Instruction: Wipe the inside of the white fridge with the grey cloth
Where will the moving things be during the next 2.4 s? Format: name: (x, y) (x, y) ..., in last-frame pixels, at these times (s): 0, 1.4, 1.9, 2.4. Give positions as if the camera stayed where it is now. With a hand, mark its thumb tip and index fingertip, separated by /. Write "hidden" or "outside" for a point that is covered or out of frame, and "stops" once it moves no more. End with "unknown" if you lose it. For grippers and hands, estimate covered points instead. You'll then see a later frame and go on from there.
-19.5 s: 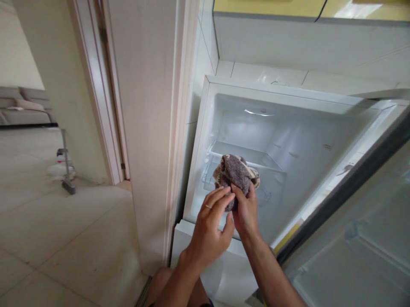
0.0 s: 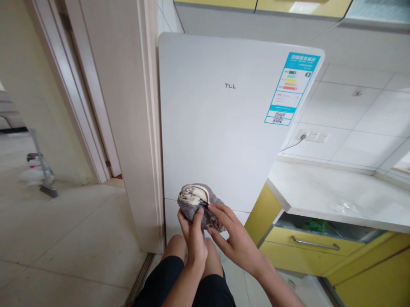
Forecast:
grey patterned cloth: (200, 206) (297, 191) (297, 191) (299, 193)
left hand: (200, 208)/(189, 204) (179, 263)/(176, 252) unknown
right hand: (212, 231)/(207, 209) (295, 194)/(293, 187) (288, 201)/(288, 190) (234, 281)/(233, 260)

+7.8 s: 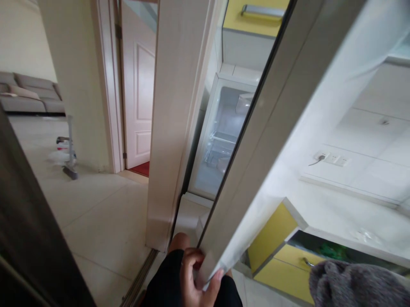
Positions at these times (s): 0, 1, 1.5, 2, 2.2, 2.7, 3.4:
grey patterned cloth: hidden hidden hidden hidden hidden outside (303, 207)
white upper fridge door: (282, 136) outside outside outside outside outside outside
left hand: (215, 272)/(203, 264) (210, 249)/(217, 253) (306, 304)/(315, 293) outside outside outside outside

